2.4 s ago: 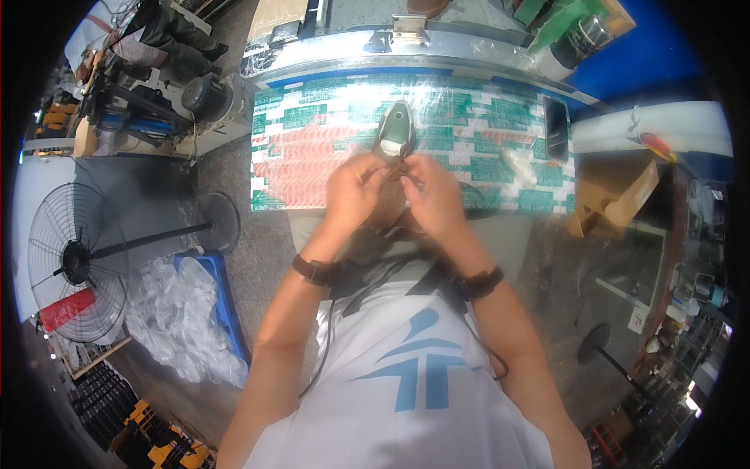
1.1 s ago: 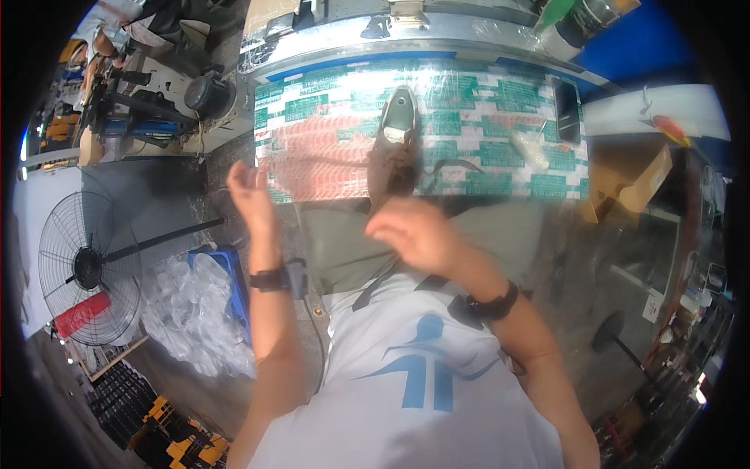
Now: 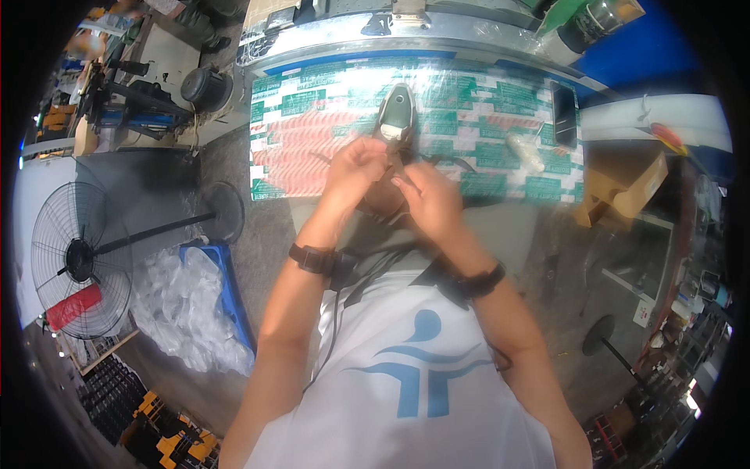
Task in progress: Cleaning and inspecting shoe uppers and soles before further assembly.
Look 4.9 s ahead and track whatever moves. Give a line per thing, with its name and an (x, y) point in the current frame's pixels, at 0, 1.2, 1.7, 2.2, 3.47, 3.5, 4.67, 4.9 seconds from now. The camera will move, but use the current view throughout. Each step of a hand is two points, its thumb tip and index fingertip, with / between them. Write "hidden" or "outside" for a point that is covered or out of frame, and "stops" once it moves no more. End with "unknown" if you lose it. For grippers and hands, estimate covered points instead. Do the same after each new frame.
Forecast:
brown lace-up shoe on a green last: (391, 150) (388, 156) (392, 155) (394, 153) (393, 166) (393, 166) (395, 158) (394, 166)
metal pick tool with white handle: (524, 152) (524, 152) (524, 152) (516, 146) (511, 163) (511, 163) (519, 137) (505, 155)
left hand: (383, 159)/(385, 150) (357, 147)/(358, 137) (378, 155)/(389, 141) (391, 154)/(397, 146) (387, 172)/(389, 160) (388, 170)/(388, 158) (363, 68)/(337, 37) (420, 110)/(415, 89)
right hand: (396, 183)/(406, 181) (395, 164)/(400, 161) (473, 263)/(457, 233) (513, 159)/(519, 135) (411, 176)/(400, 160) (411, 178)/(401, 162) (504, 135)/(519, 103) (501, 169)/(506, 138)

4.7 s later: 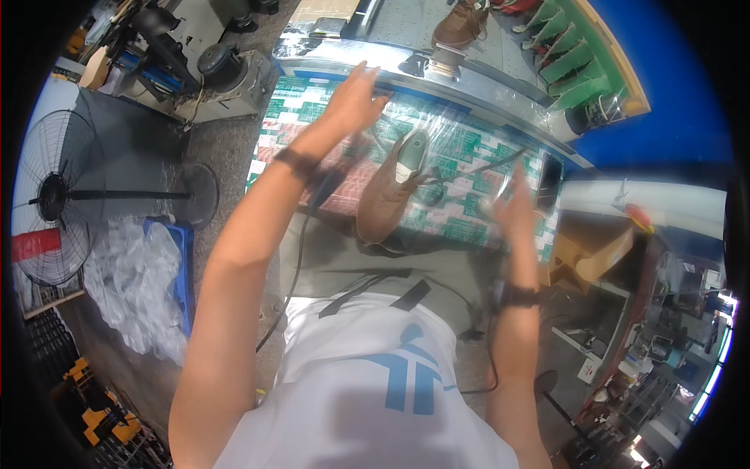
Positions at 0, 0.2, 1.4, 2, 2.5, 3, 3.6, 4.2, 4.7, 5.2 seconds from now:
brown lace-up shoe on a green last: (391, 188) (388, 194) (381, 166) (388, 181) (385, 184) (388, 183) (389, 181) (391, 183) (386, 183) (389, 176)
metal pick tool with white handle: (504, 191) (486, 204) (372, 224) (415, 215) (417, 243) (438, 262) (438, 235) (412, 232) (401, 254) (385, 225)
left hand: (386, 97)/(372, 61) (425, 149)/(425, 129) (400, 151)/(401, 116) (406, 146)/(404, 114) (403, 148)/(397, 113) (404, 146)/(399, 114) (388, 217)/(398, 205) (400, 136)/(389, 108) (395, 139)/(386, 111) (397, 146)/(389, 114)
right hand: (493, 188)/(513, 162) (481, 217)/(493, 191) (354, 232)/(366, 194) (395, 219)/(415, 179) (399, 250)/(420, 206) (423, 265)/(444, 231) (423, 242)/(439, 200) (397, 235)/(416, 193) (385, 261)/(400, 209) (366, 235)/(386, 193)

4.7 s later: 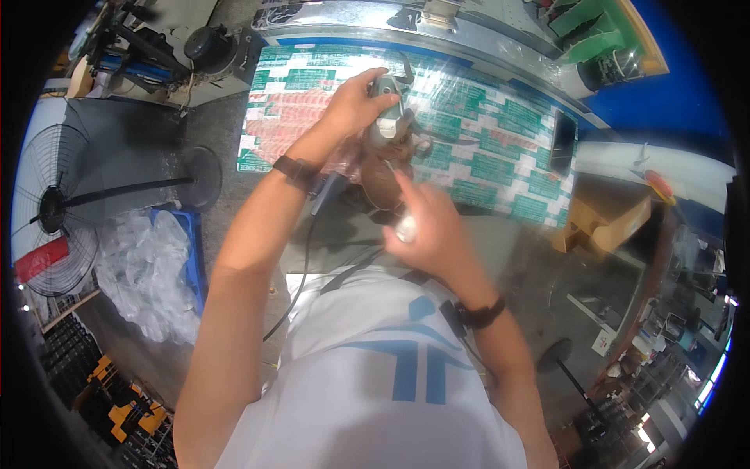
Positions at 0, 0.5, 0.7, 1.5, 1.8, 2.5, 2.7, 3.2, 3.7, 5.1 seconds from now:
brown lace-up shoe on a green last: (387, 147) (389, 139) (389, 137) outside outside outside outside outside hidden hidden
brown lace-up shoe on a green last: outside outside outside outside outside outside outside (380, 140) (389, 141) (392, 139)
metal pick tool with white handle: (405, 223) (388, 192) (376, 217) (485, 171) (481, 169) (477, 177) (479, 175) (482, 162) hidden (498, 167)
left hand: (395, 100)/(383, 72) (398, 107)/(387, 74) (394, 104)/(375, 72) outside outside outside outside (387, 146)/(354, 118) (374, 116)/(377, 103) (355, 142)/(359, 135)
right hand: (388, 231)/(401, 173) (365, 204)/(386, 157) (361, 224)/(373, 171) (473, 168)/(504, 141) (468, 169)/(499, 141) (467, 176)/(493, 148) (467, 173)/(495, 146) (470, 157)/(499, 132) (448, 145)/(461, 123) (414, 120)/(417, 120)

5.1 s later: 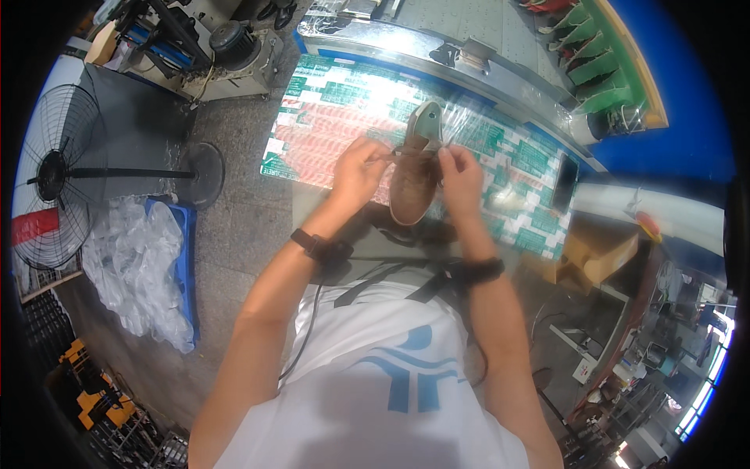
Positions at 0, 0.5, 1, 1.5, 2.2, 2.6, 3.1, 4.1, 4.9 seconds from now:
metal pick tool with white handle: (504, 200) (504, 200) (504, 200) (504, 200) (451, 207) (424, 207) (429, 207) (430, 199) (541, 222)
left hand: (379, 162)/(384, 156) (398, 172)/(417, 154) (397, 153)/(410, 147) (406, 159)/(409, 148) (403, 155)/(405, 150) (399, 155)/(402, 150) (400, 152)/(401, 150) (400, 156)/(400, 152) (376, 64)/(366, 50)
right hand: (440, 150)/(442, 150) (419, 251)/(414, 254) (432, 164)/(437, 153) (441, 173)/(433, 172) (442, 211)/(445, 190) (417, 210)/(422, 185) (418, 208)/(427, 184) (412, 199)/(419, 178) (556, 208)/(551, 197)

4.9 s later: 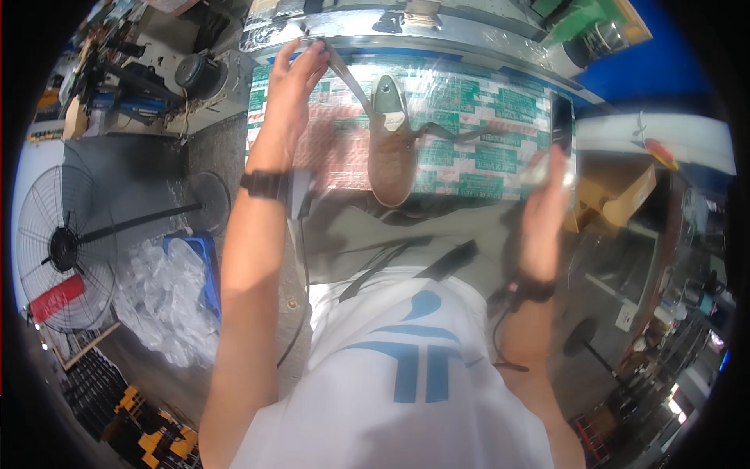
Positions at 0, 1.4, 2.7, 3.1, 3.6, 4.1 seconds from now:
metal pick tool with white handle: (541, 172) (409, 213) (419, 199) (424, 200) (402, 196) (425, 189)
left hand: (318, 56)/(309, 45) (389, 104)/(380, 75) (392, 102)/(381, 73) (399, 102)/(382, 72) stops
right hand: (553, 154)/(547, 143) (390, 222)/(399, 176) (405, 206)/(417, 161) (406, 206)/(420, 158) (393, 203)/(406, 157) (407, 198)/(418, 155)

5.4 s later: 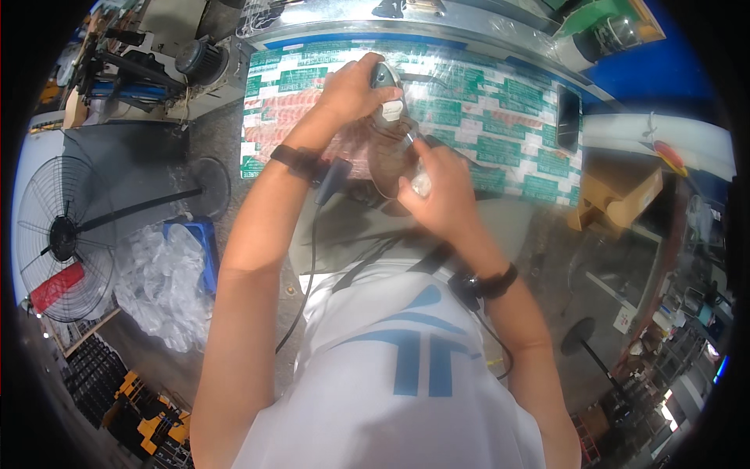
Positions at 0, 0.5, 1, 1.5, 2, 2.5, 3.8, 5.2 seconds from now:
brown lace-up shoe on a green last: (390, 132) (391, 133) (390, 131) (391, 132) (391, 130) (389, 131) (371, 120) outside
metal pick tool with white handle: (421, 179) (425, 182) (418, 196) (429, 210) (399, 182) (403, 189) (477, 145) (479, 143)
left hand: (400, 93)/(378, 62) (401, 93)/(377, 61) (399, 93)/(377, 61) (400, 94)/(377, 61) (402, 94)/(380, 64) (400, 94)/(378, 62) (384, 125)/(362, 89) (303, 93)/(294, 71)
right hand: (402, 183)/(417, 142) (406, 186)/(420, 144) (404, 199)/(420, 154) (417, 210)/(431, 162) (387, 187)/(394, 139) (388, 193)/(395, 147) (467, 145)/(490, 115) (466, 137)/(494, 114)

